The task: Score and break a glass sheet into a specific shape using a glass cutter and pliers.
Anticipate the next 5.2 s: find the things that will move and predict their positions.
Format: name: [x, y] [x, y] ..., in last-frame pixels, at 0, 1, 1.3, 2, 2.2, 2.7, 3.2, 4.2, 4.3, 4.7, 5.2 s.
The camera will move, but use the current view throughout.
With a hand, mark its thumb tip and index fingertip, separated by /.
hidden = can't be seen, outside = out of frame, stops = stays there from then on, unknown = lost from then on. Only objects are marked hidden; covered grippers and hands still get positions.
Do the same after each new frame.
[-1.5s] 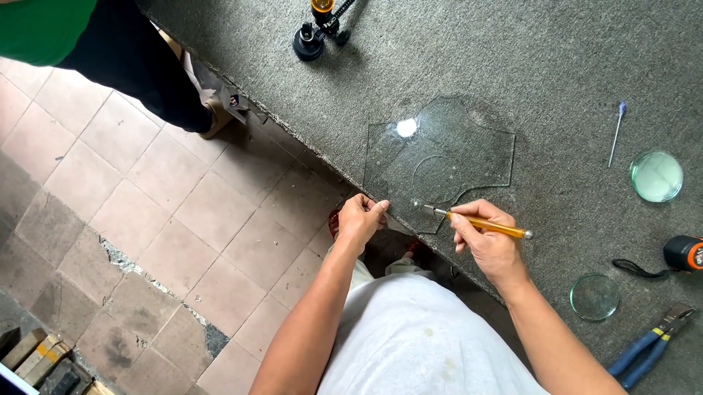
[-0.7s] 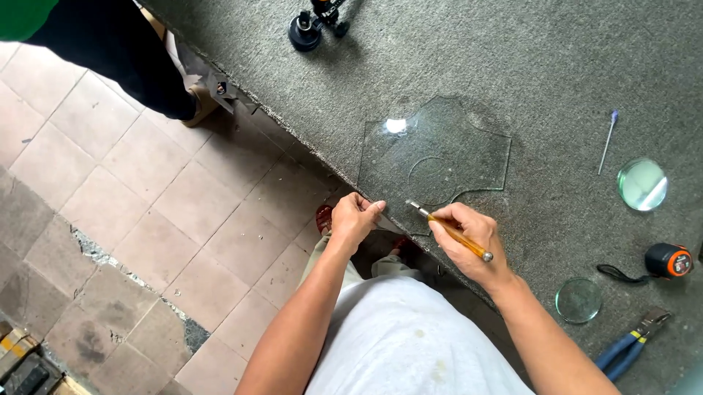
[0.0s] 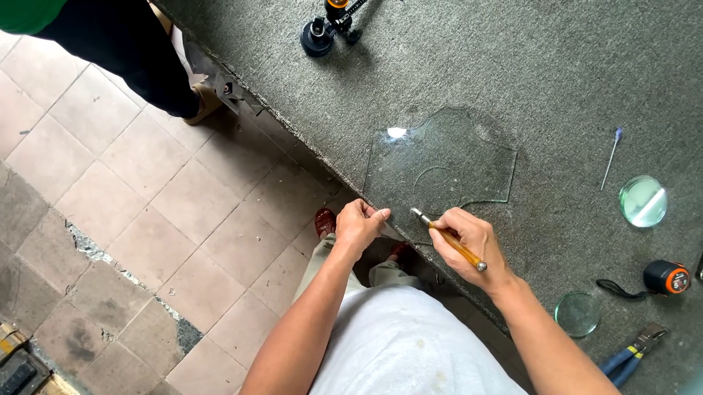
yellow-handled glass cutter: [449, 239] [452, 247] [473, 277] [411, 199] [405, 197] [413, 202] [458, 174] [557, 231] [560, 252] [551, 259] [477, 374]
large irregular glass sheet: [439, 173] [439, 175] [436, 177] [435, 179] [433, 181] [432, 180] [431, 189] [451, 183] [452, 183] [435, 194] [428, 194]
left hand: [386, 211]/[375, 219] [389, 212]/[379, 220] [388, 213]/[378, 220] [389, 224]/[380, 231] [388, 225]/[380, 231] [390, 224]/[382, 229] [390, 232]/[385, 234] [394, 225]/[388, 233] [396, 227]/[389, 234] [382, 238]/[375, 243] [369, 234]/[363, 235]
right hand: [434, 229]/[435, 231] [435, 236]/[451, 248] [452, 264]/[466, 275] [393, 200]/[400, 199] [387, 200]/[395, 200] [392, 202]/[406, 204] [456, 179]/[453, 174] [539, 203]/[518, 223] [555, 228]/[529, 240] [524, 268]/[519, 273] [479, 384]/[458, 362]

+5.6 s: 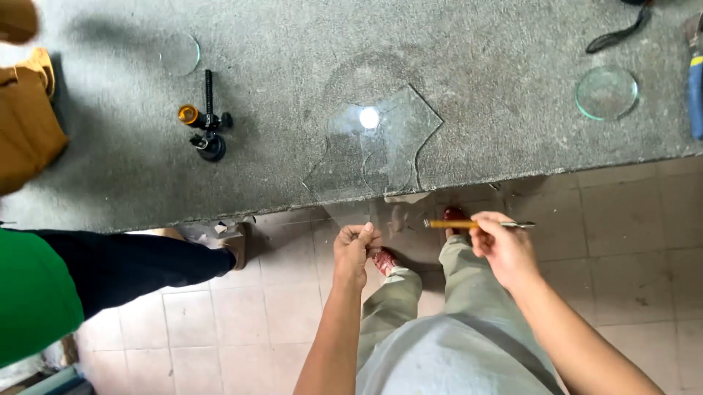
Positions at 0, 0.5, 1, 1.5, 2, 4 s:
yellow-handled glass cutter: [478, 224] [447, 209] [437, 209] [391, 216] [401, 213] [424, 115]
large irregular glass sheet: [373, 151] [370, 149] [375, 142] [378, 144] [377, 141] [388, 71]
left hand: [370, 221]/[367, 228] [368, 220]/[365, 227] [373, 220]/[371, 226] [377, 222]/[380, 228] [378, 230]/[380, 234] [327, 303]/[325, 288]
right hand: [479, 218]/[471, 215] [469, 201]/[447, 203] [457, 204]/[438, 205] [411, 206]/[394, 210] [423, 207]/[408, 213] [404, 96]/[395, 95]

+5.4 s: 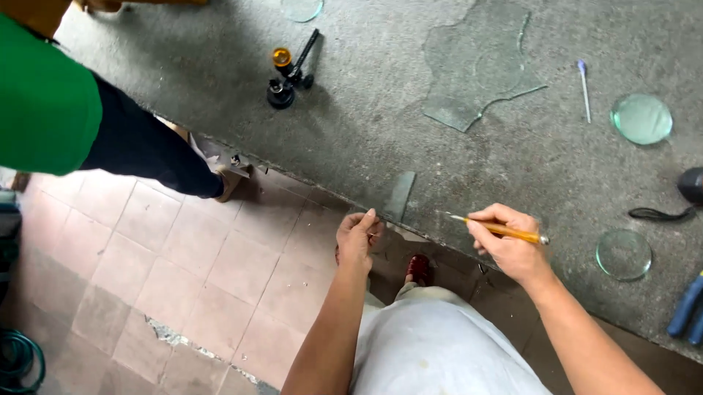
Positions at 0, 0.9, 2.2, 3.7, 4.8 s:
yellow-handled glass cutter: [500, 228] [427, 208] [457, 255] [469, 371] outside
small rounded glass piece: [390, 201] [384, 197] [353, 222] [429, 314] [464, 325]
left hand: [372, 212]/[366, 219] [370, 201]/[365, 211] [353, 228]/[347, 233] [420, 324]/[421, 314] [456, 317]/[456, 320]
right hand: [468, 223]/[466, 215] [408, 200]/[410, 198] [434, 256]/[441, 273] [452, 368]/[447, 361] outside

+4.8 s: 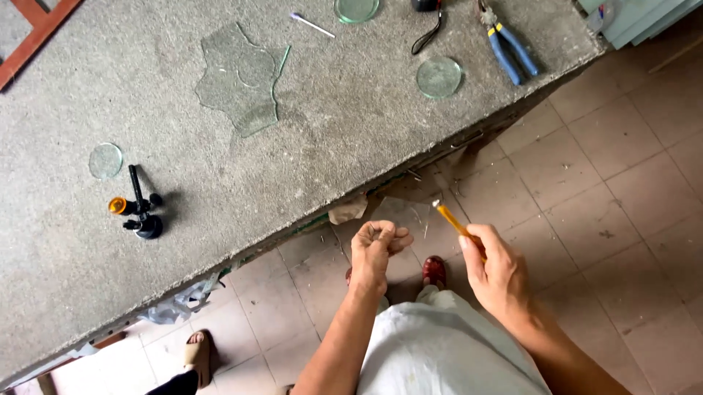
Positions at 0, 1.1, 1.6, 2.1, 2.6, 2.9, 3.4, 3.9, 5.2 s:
yellow-handled glass cutter: [461, 229] hidden hidden hidden [381, 214] [402, 223] [407, 221] [377, 175] [330, 79]
small rounded glass piece: [400, 221] hidden hidden hidden [329, 194] [355, 195] [350, 189] [295, 174] [305, 164]
blue-handled pliers: [504, 43] [504, 43] [504, 43] [504, 43] [504, 43] [504, 43] [504, 43] [504, 43] [405, 218]
left hand: [390, 222]/[393, 224] [259, 245]/[246, 253] [59, 299]/[40, 308] [115, 241]/[100, 239] [315, 195]/[309, 194] [344, 196]/[338, 192] [348, 193]/[344, 186] [290, 178]/[288, 164] [302, 167]/[277, 149]
right hand: [460, 237]/[461, 232] [389, 200]/[376, 211] unknown

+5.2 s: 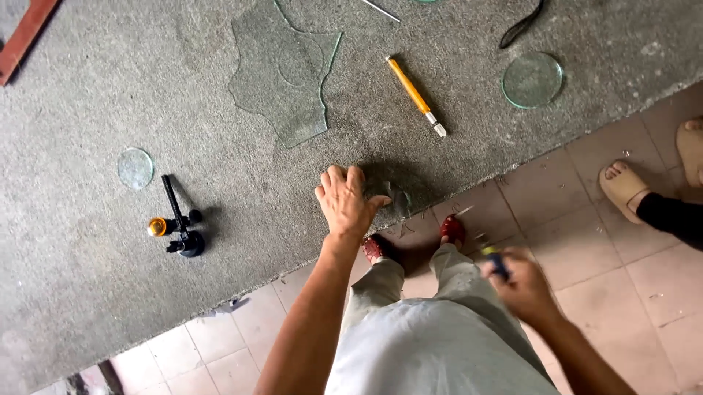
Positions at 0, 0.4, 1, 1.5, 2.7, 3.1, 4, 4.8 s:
small rounded glass piece: [389, 200] [393, 207] [392, 206] [391, 207] [381, 212] [377, 223] [500, 108] [527, 83]
blue-handled pliers: [493, 259] [434, 258] [435, 256] [435, 257] [423, 285] [417, 287] [627, 25] [618, 28]
left hand: [384, 201]/[359, 182] [388, 202]/[361, 179] [390, 202]/[360, 176] [391, 202]/[360, 175] [379, 211]/[368, 212] [366, 217]/[360, 220] [488, 115]/[486, 106] [509, 91]/[499, 75]
right hand: [495, 270]/[496, 275] [444, 278]/[434, 269] [443, 266]/[444, 271] [438, 264]/[439, 269] [438, 310]/[420, 292] [427, 307]/[419, 303] [600, 66]/[626, 49] [529, 113]/[537, 50]

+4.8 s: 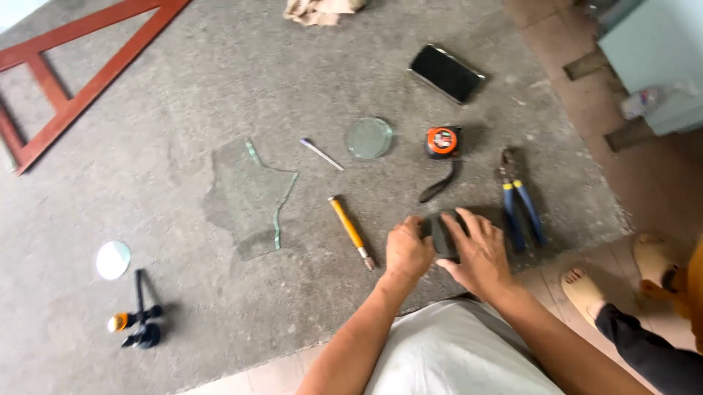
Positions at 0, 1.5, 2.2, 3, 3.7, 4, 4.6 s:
yellow-handled glass cutter: [353, 232] [392, 278] [326, 295] [283, 326] [269, 357] [275, 353] [284, 363]
large irregular glass sheet: [249, 199] [263, 223] [270, 306] [267, 301] [266, 299] [268, 296] [270, 308]
left hand: [429, 238]/[423, 222] [245, 280]/[243, 282] [274, 360]/[279, 369] [277, 355]/[286, 357] [279, 353]/[287, 355] [280, 351]/[289, 353] [278, 359]/[283, 366]
right hand: [442, 262]/[445, 215] [383, 280]/[386, 279] [318, 303]/[320, 300] [275, 336]/[278, 333] [261, 362]/[263, 361] [267, 356]/[274, 354] [276, 365]/[283, 364]

